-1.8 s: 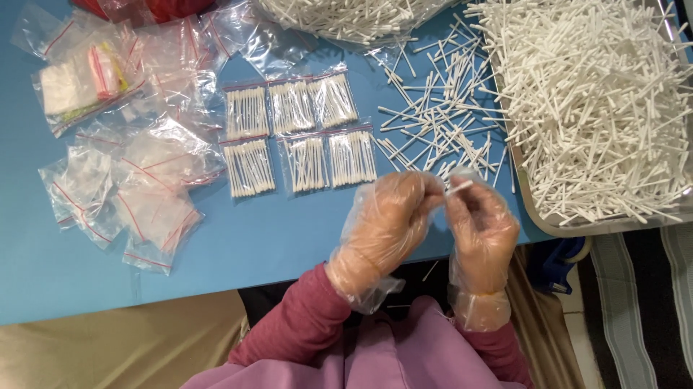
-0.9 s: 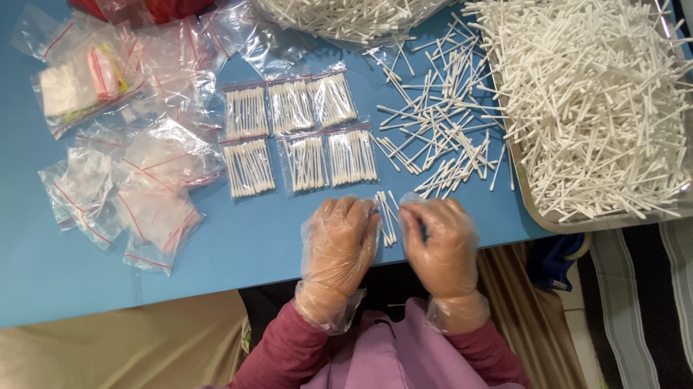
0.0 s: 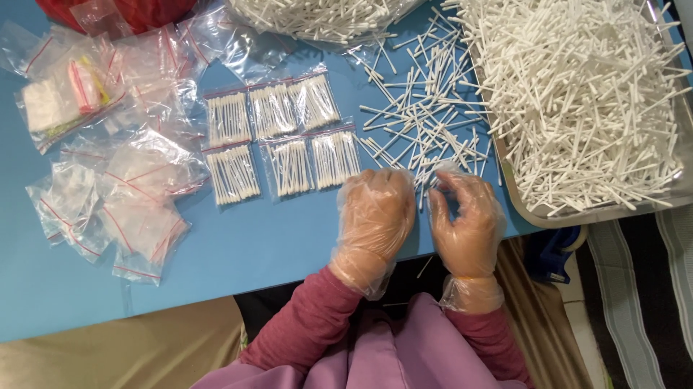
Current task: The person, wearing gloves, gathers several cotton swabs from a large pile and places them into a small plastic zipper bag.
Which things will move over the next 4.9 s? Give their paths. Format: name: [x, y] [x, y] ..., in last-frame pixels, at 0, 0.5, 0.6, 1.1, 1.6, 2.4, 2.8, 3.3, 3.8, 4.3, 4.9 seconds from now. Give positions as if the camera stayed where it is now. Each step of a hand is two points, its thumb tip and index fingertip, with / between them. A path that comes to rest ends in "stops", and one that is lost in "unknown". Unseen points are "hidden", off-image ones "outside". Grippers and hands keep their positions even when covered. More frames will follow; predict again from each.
white cotton swab: [422, 188] [442, 206] [438, 206] [390, 221] hidden hidden hidden hidden hidden hidden hidden
white cotton swab: hidden hidden hidden hidden hidden [421, 190] [434, 213] [389, 205] hidden hidden hidden
white cotton swab: hidden hidden hidden hidden hidden hidden hidden hidden hidden [438, 178] [401, 199]
left hand: [408, 185]/[402, 193] [415, 213]/[415, 221] [411, 222]/[407, 224] [383, 202]/[378, 202] [414, 187]/[410, 191] [395, 193]/[384, 205] [408, 219]/[408, 225] [374, 211]/[372, 211] [416, 201]/[411, 191] [423, 190]/[422, 172] [384, 199]/[377, 186]
right hand: [429, 187]/[433, 175] [424, 207]/[425, 208] [421, 207]/[422, 207] [400, 208]/[400, 208] [421, 185]/[418, 177] [439, 183]/[437, 176] [418, 217]/[420, 213] [389, 212]/[393, 208] [426, 190]/[440, 192] [445, 192]/[445, 200] [413, 215]/[420, 222]

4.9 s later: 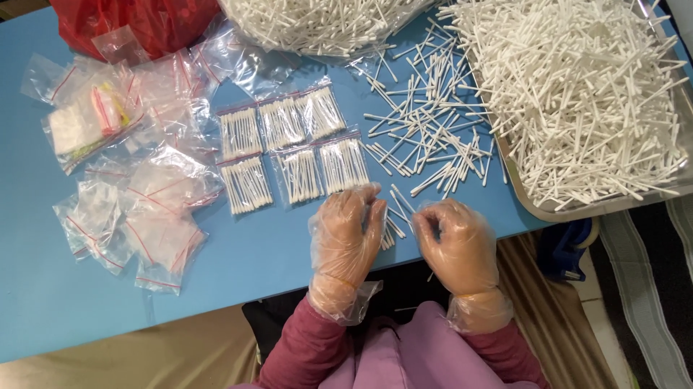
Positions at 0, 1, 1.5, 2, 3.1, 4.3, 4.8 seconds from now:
white cotton swab: hidden [433, 177] [438, 197] hidden hidden hidden hidden
left hand: [385, 201]/[379, 190] [413, 191]/[408, 194] [422, 211]/[415, 214] [386, 208]/[381, 209] [396, 189]/[386, 199] [374, 218]/[363, 215] [417, 207]/[408, 199]
right hand: [416, 218]/[424, 224] [453, 187]/[451, 169] [431, 201]/[429, 198] [397, 221]/[395, 220] [462, 177]/[457, 172] [409, 211]/[414, 211] [441, 189]/[440, 181]

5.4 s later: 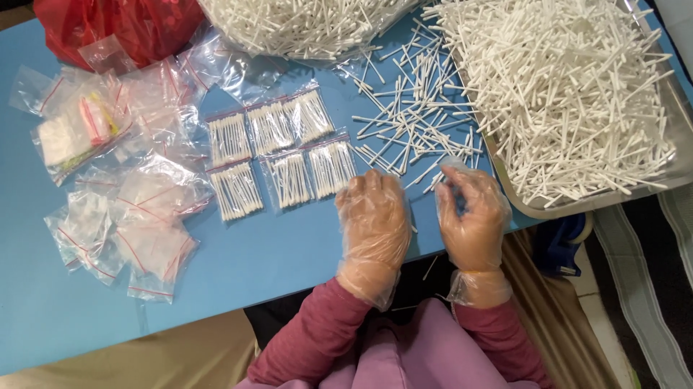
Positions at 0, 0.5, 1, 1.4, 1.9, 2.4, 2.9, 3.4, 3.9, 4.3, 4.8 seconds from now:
white cotton swab: hidden hidden hidden hidden [414, 185] [393, 208] stops
white cotton swab: hidden hidden hidden hidden hidden hidden hidden [437, 166] [420, 192] [430, 217] [419, 250]
left hand: [398, 193]/[392, 193] [412, 215]/[402, 216] [414, 189]/[409, 179] [421, 179]/[416, 179] [401, 198]/[388, 212] [401, 226]/[394, 228] [433, 191]/[428, 187] [417, 186]/[418, 185] [402, 208]/[393, 218] [410, 236]/[404, 238] [387, 243]/[395, 242]
right hand: [439, 183]/[439, 168] [428, 202]/[425, 206] [436, 187]/[431, 178] [432, 187]/[429, 175] [443, 191]/[440, 180] [409, 208]/[411, 202] [447, 185]/[446, 172] [432, 193]/[434, 178] [430, 204]/[429, 196] [421, 227]/[420, 224] [407, 253]/[414, 252]

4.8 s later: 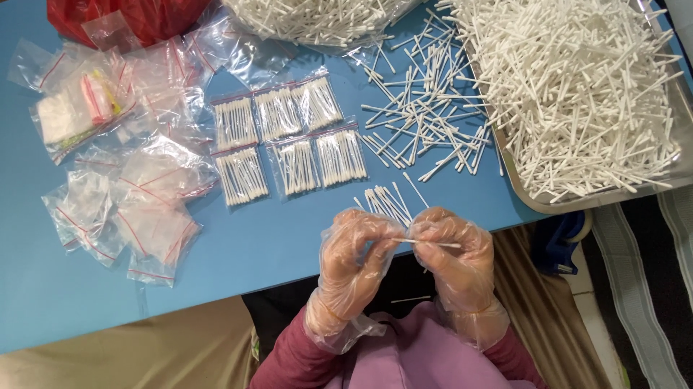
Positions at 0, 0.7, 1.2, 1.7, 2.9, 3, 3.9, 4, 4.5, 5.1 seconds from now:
white cotton swab: hidden hidden [435, 163] hidden [408, 192] [405, 190] hidden hidden hidden hidden
white cotton swab: hidden hidden hidden hidden [441, 170] [441, 170] [417, 183] [414, 184] [401, 191] hidden
left hand: [398, 233]/[406, 234] [370, 222]/[360, 211] [370, 212]/[362, 206] [418, 169]/[416, 173] [383, 201]/[382, 191] [388, 199]/[385, 190] [414, 183]/[416, 180] [421, 183]/[413, 183] [373, 195]/[365, 193] [446, 166]/[440, 160]
right hand: [415, 246]/[422, 244] [422, 195]/[423, 196] [429, 201]/[420, 193] [437, 175]/[430, 168] [412, 195]/[414, 195] [410, 197]/[411, 196] [440, 178]/[429, 168] [435, 178]/[428, 173] [410, 199]/[409, 200] [455, 180]/[458, 165]

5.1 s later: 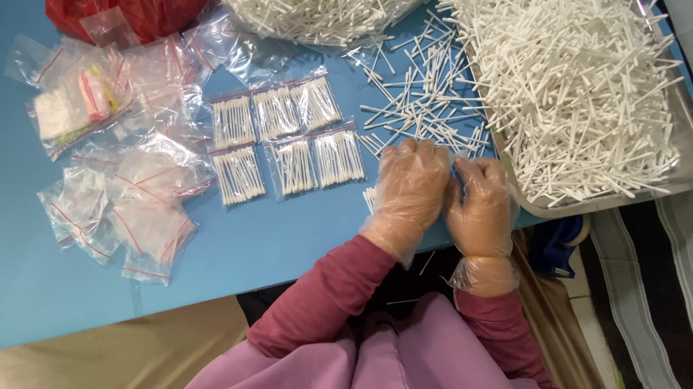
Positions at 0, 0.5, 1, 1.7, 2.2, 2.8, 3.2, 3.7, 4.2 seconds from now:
small clear zipper bag: [153, 229] [153, 229] [153, 229] [153, 229] [153, 229] [153, 229] [150, 225] [197, 202] [288, 225]
white cotton swab: [445, 166] [443, 172] [424, 188] hidden hidden hidden hidden hidden hidden
left hand: [443, 166]/[437, 160] [421, 178]/[422, 177] [408, 180]/[395, 181] [374, 214]/[363, 209] [315, 242]/[306, 219] [157, 262]/[132, 257] [157, 253]/[139, 249] [171, 257]/[148, 251] [314, 274]/[298, 227]
right hand: [451, 181]/[455, 166] [456, 180]/[449, 167] [436, 186]/[422, 175] [413, 210]/[406, 203] [393, 206]/[390, 189] [217, 267]/[197, 243] [185, 263]/[177, 220] [234, 257]/[225, 190] [367, 279]/[324, 204]

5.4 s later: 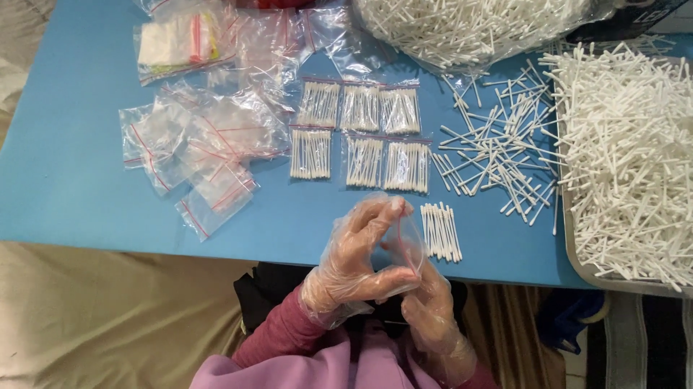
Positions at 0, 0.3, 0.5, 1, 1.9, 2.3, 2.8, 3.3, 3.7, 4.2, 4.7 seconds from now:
small clear zipper bag: [401, 240] [391, 241] [391, 242] [406, 244] [407, 249] [384, 227] [384, 228] [391, 226] [410, 234] [385, 224] [392, 225]
small bunch of cotton swabs: hidden hidden hidden hidden hidden [445, 226] [441, 217] [487, 229] [429, 237] hidden hidden
left hand: [423, 278]/[405, 201] [403, 268]/[389, 209] [406, 266]/[391, 213] [411, 281]/[404, 220] [423, 250]/[414, 219] [417, 239]/[391, 197] [415, 238]/[399, 203] [421, 239]/[403, 196] [428, 249]/[426, 214] [416, 237]/[398, 197] [418, 234]/[409, 199]
right hand: [402, 303]/[398, 240] [399, 310]/[405, 244] [426, 290]/[442, 260] [412, 267]/[412, 255] [385, 284]/[387, 261] [448, 224]/[453, 223] [448, 222]/[452, 228] [492, 216]/[508, 206] [436, 249]/[437, 241] [451, 216]/[461, 220] [475, 215]/[483, 194]

